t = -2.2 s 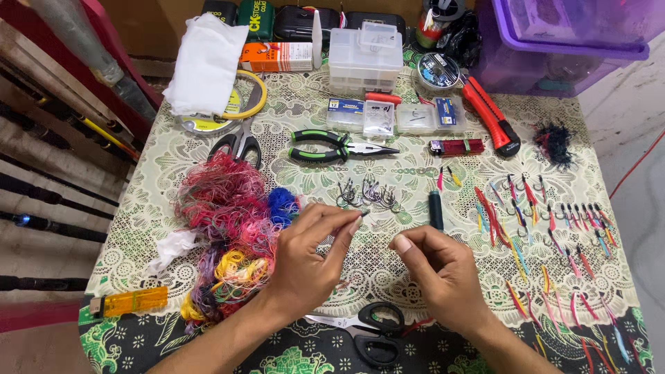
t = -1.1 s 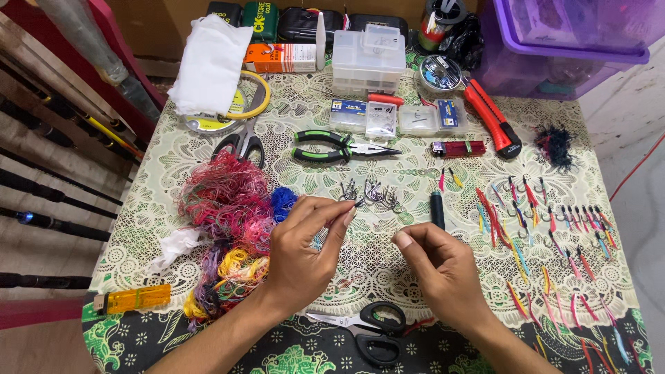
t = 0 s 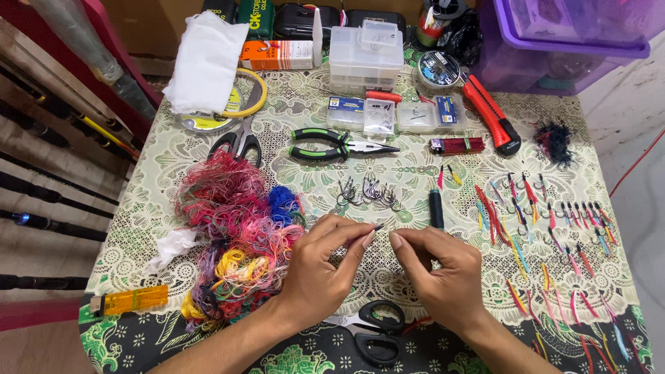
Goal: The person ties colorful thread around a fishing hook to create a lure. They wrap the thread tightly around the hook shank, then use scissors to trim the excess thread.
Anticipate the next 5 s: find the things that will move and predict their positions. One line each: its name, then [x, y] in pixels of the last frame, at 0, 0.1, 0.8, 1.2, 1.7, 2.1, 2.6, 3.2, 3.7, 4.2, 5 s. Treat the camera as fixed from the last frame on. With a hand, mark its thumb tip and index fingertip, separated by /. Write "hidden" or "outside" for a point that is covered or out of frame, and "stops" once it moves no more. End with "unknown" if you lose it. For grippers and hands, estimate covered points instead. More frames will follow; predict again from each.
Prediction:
left hand: [368, 240]/[374, 226] [370, 239]/[376, 227] [371, 240]/[377, 226] [371, 241]/[376, 227] [372, 244]/[377, 228] [373, 245]/[380, 231] [369, 243]/[377, 227] [350, 241]/[375, 228] [357, 241]/[376, 231] [352, 242]/[375, 231] [357, 241]/[376, 227]

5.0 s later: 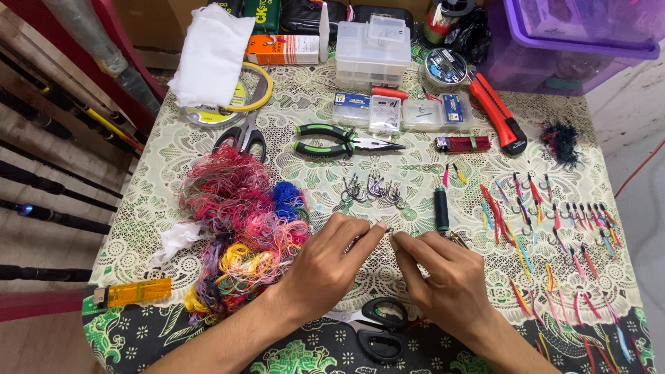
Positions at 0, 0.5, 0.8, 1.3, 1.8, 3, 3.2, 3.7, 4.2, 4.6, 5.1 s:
fishing hook lure with pink thread: [389, 231] [390, 229] [385, 224] [378, 217] [371, 210] hidden hidden [376, 214] [392, 232] stops
left hand: [363, 237]/[382, 224] [365, 238]/[385, 219] [368, 239]/[387, 220] [357, 236]/[381, 219] [357, 224]/[369, 201] [393, 256]/[398, 246] [370, 248]/[393, 238] [365, 228]/[368, 207] [371, 242]/[383, 222] [377, 239]/[381, 216] [367, 240]/[384, 223]
right hand: [394, 244]/[393, 240] [395, 245]/[393, 242] [394, 246]/[393, 242] [392, 248]/[392, 241] [400, 248]/[395, 237] [430, 227]/[418, 232] [437, 225]/[421, 229] [398, 248]/[399, 260] [423, 245]/[399, 200] [420, 267]/[402, 275] [402, 246]/[393, 228]

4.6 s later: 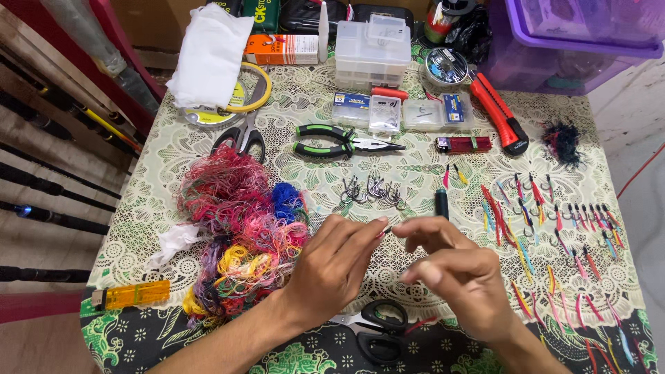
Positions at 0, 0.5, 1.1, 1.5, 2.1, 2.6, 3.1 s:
left hand: [378, 242]/[382, 219] [368, 243]/[385, 226] [380, 247]/[390, 234] [379, 249]/[392, 235] [384, 247]/[389, 240] [381, 250]/[390, 246] [384, 245]/[392, 240]
right hand: [421, 271]/[402, 279] [403, 249]/[393, 230] [402, 248]/[395, 244] [401, 249]/[395, 246] [401, 246]/[396, 240] stops

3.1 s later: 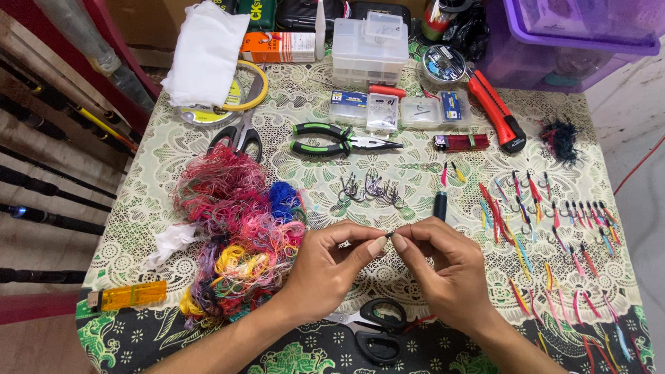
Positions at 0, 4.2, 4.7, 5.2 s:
left hand: [382, 243]/[389, 238] [468, 360]/[489, 336] unknown
right hand: [397, 241]/[391, 242] [408, 227]/[403, 229] stops

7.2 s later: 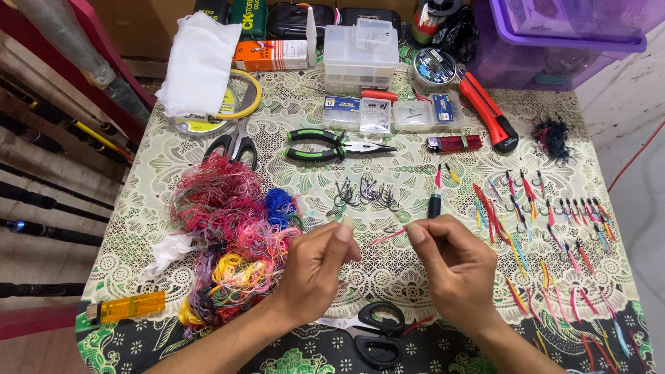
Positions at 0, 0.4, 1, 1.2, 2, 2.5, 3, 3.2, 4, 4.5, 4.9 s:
fishing hook lure with pink thread: [390, 236] [378, 255] [375, 258] [374, 259] [373, 258] [373, 258] [370, 248] [368, 241] [378, 246] [373, 250] [373, 250]
left hand: [344, 232]/[357, 264] [365, 235]/[378, 269] [372, 247]/[375, 261] [372, 248]/[372, 262] [370, 245]/[374, 260] [369, 248]/[374, 259] [363, 241]/[363, 254] [357, 238]/[360, 252] [366, 253]/[364, 252] [355, 250]/[367, 247] [365, 248]/[367, 245]
right hand: [412, 233]/[407, 237] [398, 251]/[396, 245] [389, 255]/[388, 249] [390, 255]/[389, 253] [396, 251]/[389, 246] [392, 251]/[388, 241] [423, 239]/[402, 261] [389, 249]/[397, 268] [402, 250]/[396, 232] [388, 256]/[386, 242] [383, 260]/[383, 246]

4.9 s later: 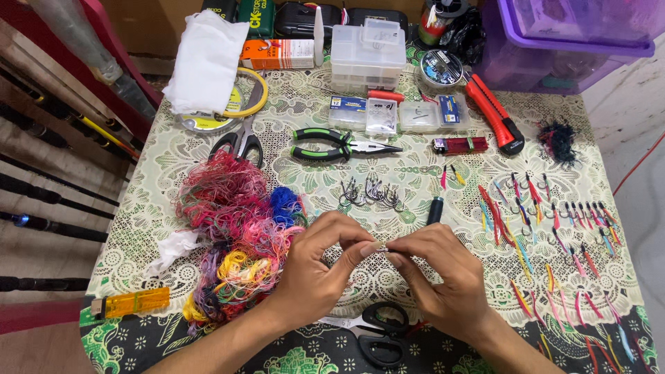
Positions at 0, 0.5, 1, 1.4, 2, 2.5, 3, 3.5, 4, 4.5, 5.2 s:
fishing hook lure with pink thread: [380, 249] [369, 243] [368, 268] [371, 260] [368, 266] stops
metal nail clipper: hidden [461, 254] [460, 252] [437, 250] [413, 248] [406, 252] [404, 258] [403, 259] [403, 260] [404, 261] [405, 251]
left hand: [373, 247]/[374, 245] [360, 234]/[363, 235] [361, 248]/[370, 251] [364, 241]/[372, 248] [368, 247]/[372, 256] [365, 245]/[369, 256] [362, 239]/[366, 251] stops
right hand: [389, 259]/[390, 246] [457, 211]/[456, 202] [444, 262]/[462, 248] [446, 255]/[444, 239] [424, 247]/[415, 231] [419, 266]/[421, 234] [417, 275]/[425, 250] [417, 277]/[424, 252] [416, 279]/[426, 253] [416, 280]/[429, 256] [415, 269]/[429, 246]

